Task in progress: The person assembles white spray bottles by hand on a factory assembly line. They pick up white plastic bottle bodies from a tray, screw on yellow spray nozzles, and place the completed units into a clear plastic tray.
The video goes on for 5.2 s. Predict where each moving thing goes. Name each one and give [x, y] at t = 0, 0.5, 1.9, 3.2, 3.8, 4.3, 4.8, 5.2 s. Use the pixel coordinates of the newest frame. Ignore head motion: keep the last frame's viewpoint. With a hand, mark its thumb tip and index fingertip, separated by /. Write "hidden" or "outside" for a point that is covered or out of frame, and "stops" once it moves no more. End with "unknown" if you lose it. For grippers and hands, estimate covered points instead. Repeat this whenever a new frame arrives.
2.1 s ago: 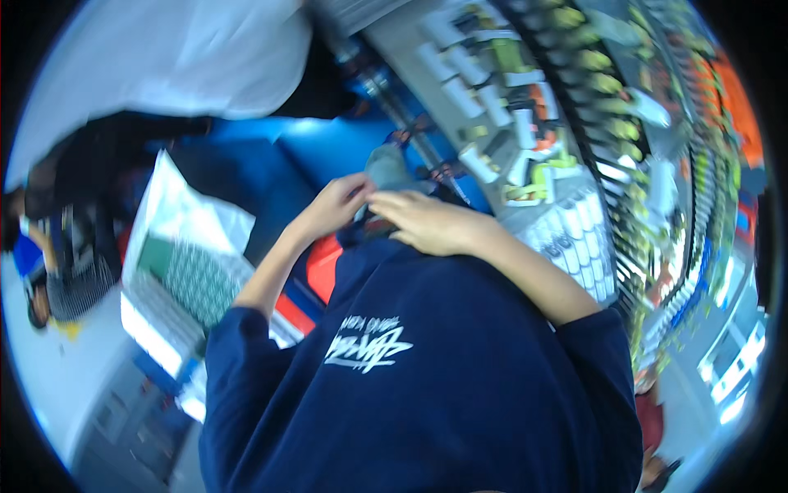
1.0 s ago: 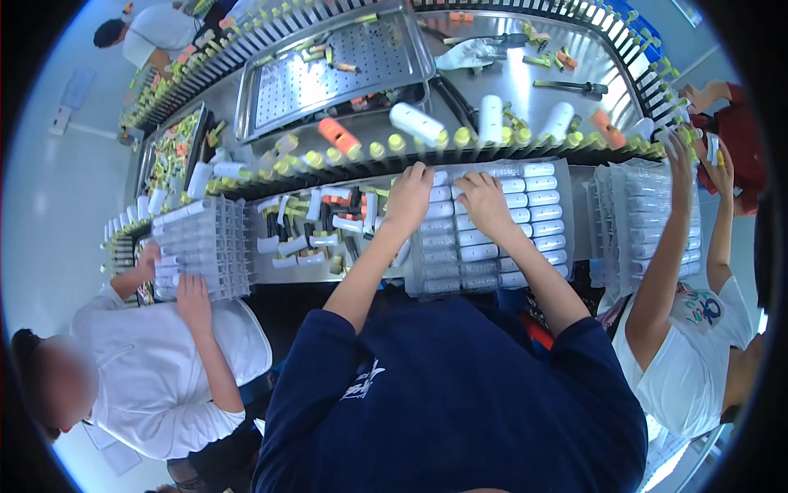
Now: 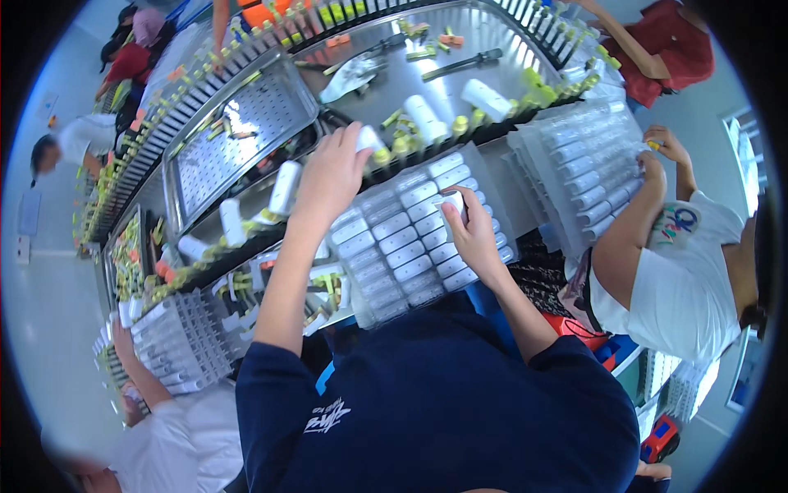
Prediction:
white plastic shell: [367, 139] [284, 185] hidden hidden hidden hidden hidden hidden
white plastic shell: [453, 203] [501, 116] hidden hidden hidden hidden hidden hidden
white plastic shell: hidden [349, 230] [357, 225] [298, 169] hidden hidden hidden hidden
white plastic shell: hidden [390, 225] [381, 220] [390, 121] [254, 205] hidden hidden hidden
left hand: [367, 153]/[358, 126] [313, 185]/[294, 165] [359, 227]/[355, 211] [313, 168]/[292, 157] [351, 252]/[346, 238] [362, 247]/[359, 229] [390, 232]/[376, 219] [383, 235]/[371, 223]
right hand: [441, 205]/[446, 191] [486, 119]/[499, 100] [390, 224]/[385, 209] [387, 131]/[394, 108] [267, 220]/[245, 195] [406, 241]/[396, 227] [409, 242]/[405, 229] [417, 246]/[416, 229]

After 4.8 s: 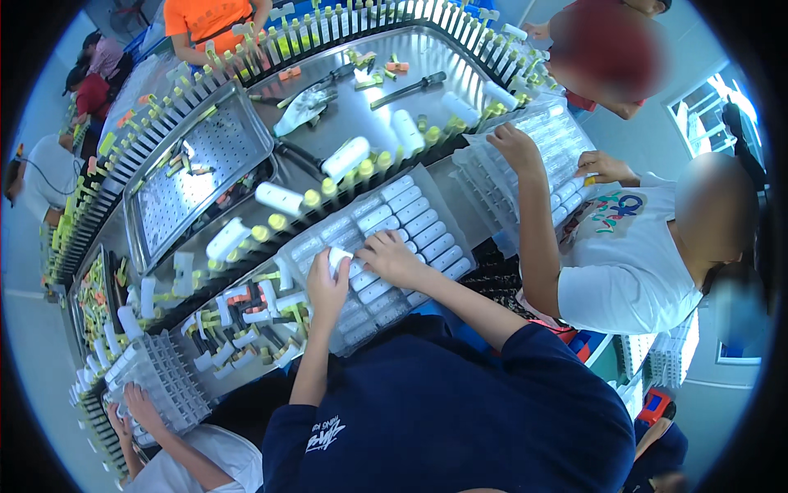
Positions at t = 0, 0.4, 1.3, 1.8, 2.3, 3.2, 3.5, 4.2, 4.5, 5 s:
white plastic shell: [339, 259] [333, 263] [343, 258] [317, 246] hidden hidden hidden hidden hidden hidden
white plastic shell: [358, 265] [362, 260] [429, 139] [343, 158] hidden hidden hidden hidden hidden hidden
white plastic shell: hidden hidden hidden hidden hidden hidden hidden [383, 261] [395, 253] [428, 219]
left hand: [347, 260]/[332, 249] [340, 263]/[328, 253] [351, 262]/[335, 251] [328, 246]/[306, 232] [372, 146]/[352, 140] [352, 276]/[345, 269] [361, 289]/[353, 283] [371, 293]/[365, 280] [380, 284]/[373, 269] [389, 294]/[384, 281]
right hand: [365, 268]/[360, 256] [374, 270]/[371, 254] [424, 148]/[432, 123] [345, 175]/[349, 143] [416, 252]/[419, 220] [396, 277]/[383, 264] [389, 270]/[378, 257] [397, 249]/[392, 247] [409, 240]/[396, 253] [442, 212]/[421, 218]

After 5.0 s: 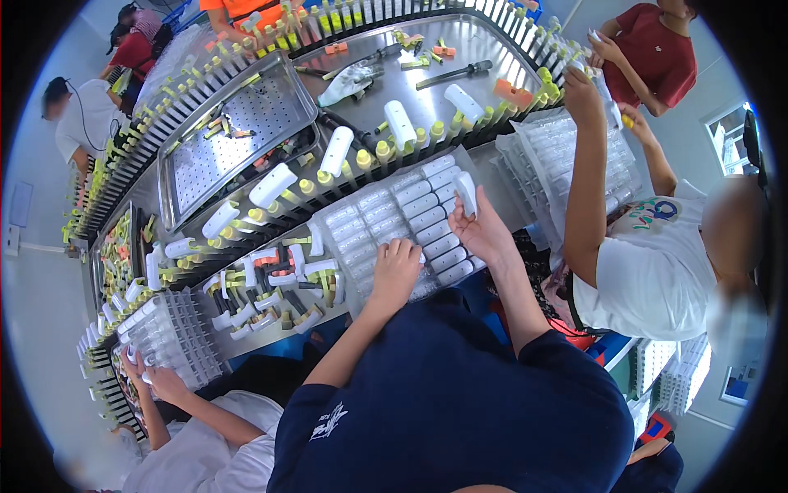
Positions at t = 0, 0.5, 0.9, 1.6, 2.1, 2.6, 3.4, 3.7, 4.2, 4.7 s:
white plastic shell: [465, 194] [468, 106] [389, 126] hidden hidden hidden hidden hidden hidden hidden
white plastic shell: [419, 256] [409, 253] [360, 215] hidden hidden hidden hidden hidden hidden hidden
white plastic shell: hidden hidden hidden [415, 192] [415, 192] [420, 190] [392, 124] [349, 140] [267, 190] hidden
white plastic shell: hidden hidden hidden hidden [442, 261] [443, 263] [438, 266] [463, 219] [477, 110] [378, 137]
left hand: [421, 267]/[418, 253] [410, 259]/[403, 239] [364, 217]/[349, 193] [388, 127]/[380, 117] [394, 201]/[395, 189] [420, 197]/[415, 186] [398, 135]/[385, 107] [361, 145]/[344, 133] [325, 218]/[310, 204] [420, 212]/[420, 199]
right hand: [480, 188]/[459, 192] [479, 113]/[467, 87] [404, 139]/[386, 108] [436, 239]/[433, 222] [451, 270]/[446, 259] [454, 281]/[444, 272] [452, 269]/[441, 252] [464, 208]/[456, 207] [475, 118]/[469, 96] [375, 151]/[368, 120]

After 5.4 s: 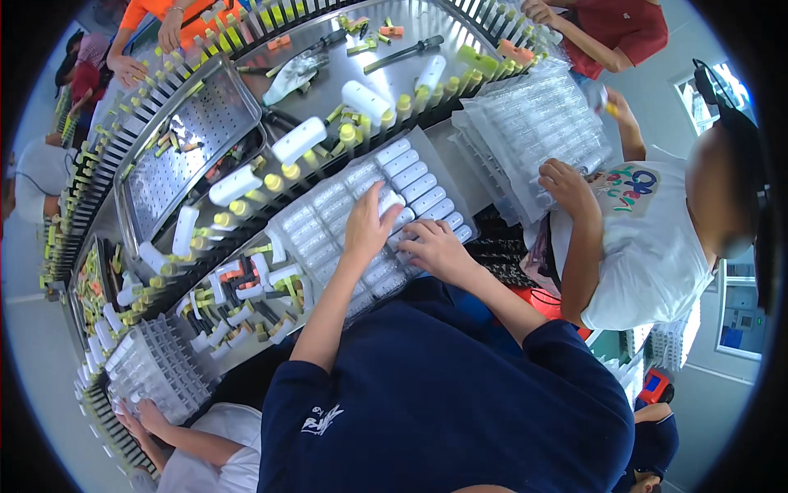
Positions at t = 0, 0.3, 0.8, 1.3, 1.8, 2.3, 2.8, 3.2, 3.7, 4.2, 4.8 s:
white plastic shell: [389, 201] [398, 183] [390, 87] [327, 127] hidden hidden hidden hidden hidden hidden hidden
white plastic shell: [409, 253] [409, 253] [409, 219] [396, 100] [297, 151] hidden hidden hidden hidden hidden hidden
white plastic shell: hidden hidden [386, 210] [386, 210] [386, 210] [395, 203] [356, 190] [249, 174] [182, 234] hidden hidden
white plastic shell: hidden hidden hidden [396, 222] [396, 222] [396, 222] [396, 222] [394, 222] [400, 204] [274, 139] hidden
left hand: [394, 202]/[380, 184] [402, 193]/[394, 172] [389, 96]/[389, 70] [339, 139]/[324, 114] [380, 221]/[376, 198] [389, 216]/[384, 205] [354, 200]/[336, 179] [258, 183]/[249, 156] [229, 249]/[204, 242] [369, 265]/[366, 254] [402, 228]/[399, 211]
right hand: [415, 262]/[403, 248] [408, 259]/[400, 247] [415, 226]/[413, 204] [390, 113]/[388, 85] [297, 167]/[285, 144] [389, 249]/[375, 224] [408, 253]/[395, 236] [404, 250]/[391, 235] [396, 219]/[395, 197] [276, 153]/[272, 126] [379, 225]/[364, 204]

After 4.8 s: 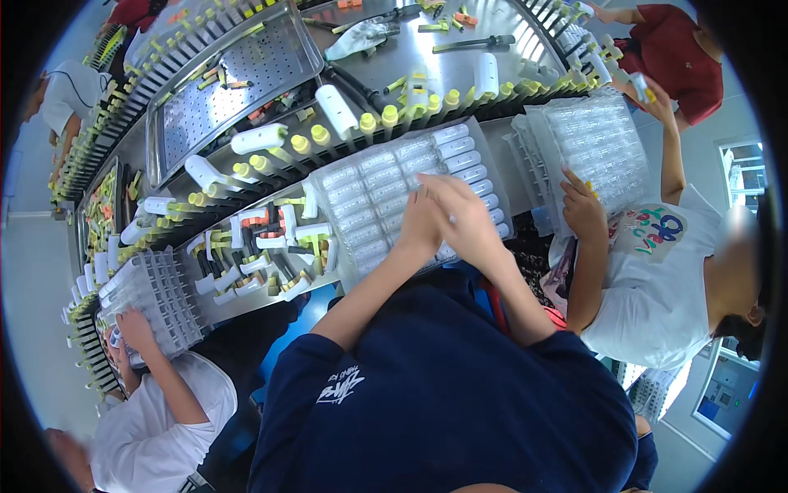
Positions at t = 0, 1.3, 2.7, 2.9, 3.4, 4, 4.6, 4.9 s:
white plastic shell: [457, 147] hidden [464, 144] [469, 144] [476, 141] [450, 60] [372, 86] [297, 118]
white plastic shell: hidden hidden [482, 219] [489, 231] [523, 201] [516, 202] [519, 167] [468, 77]
left hand: [446, 212]/[447, 193] [237, 153]/[217, 143] [451, 159]/[453, 146] [467, 152]/[462, 139] [478, 148]/[465, 128] [462, 57]/[434, 52] [390, 90]/[363, 83] [336, 175]/[321, 153]
right hand: [431, 202]/[421, 178] [438, 138]/[443, 121] [468, 222]/[473, 203] [481, 239]/[491, 215] [525, 199]/[523, 195] [519, 197]/[505, 207] [507, 158]/[515, 167] [464, 89]/[460, 60]

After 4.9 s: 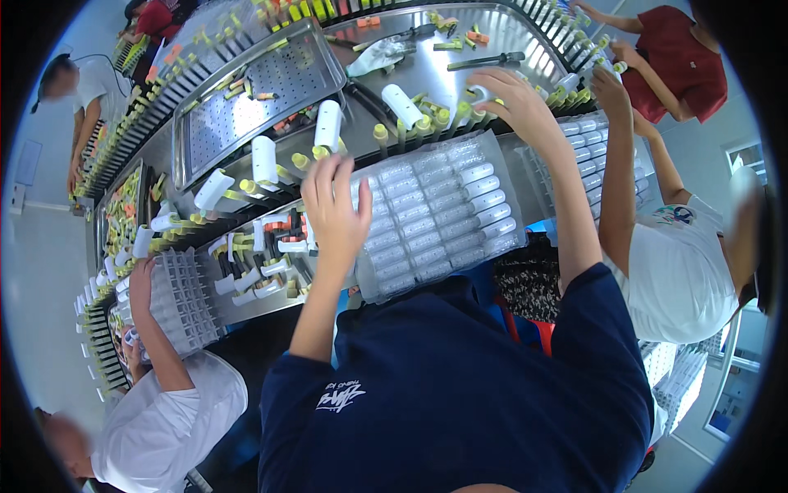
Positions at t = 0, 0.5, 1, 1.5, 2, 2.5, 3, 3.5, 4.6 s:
white plastic shell: [480, 94] [388, 123] hidden hidden hidden hidden hidden hidden hidden
red plastic stool: hidden [379, 316] [392, 338] [426, 358] [399, 325] [396, 326] [396, 323] [408, 328] hidden
left hand: [361, 181]/[348, 160] [375, 333]/[372, 334] [417, 359]/[416, 360] [438, 343]/[436, 345] [419, 330]/[415, 327] [359, 299]/[356, 297] [412, 303]/[407, 298] [380, 264]/[373, 261] [413, 267]/[399, 247]
right hand: [477, 105]/[473, 79] [373, 140]/[369, 107] unknown

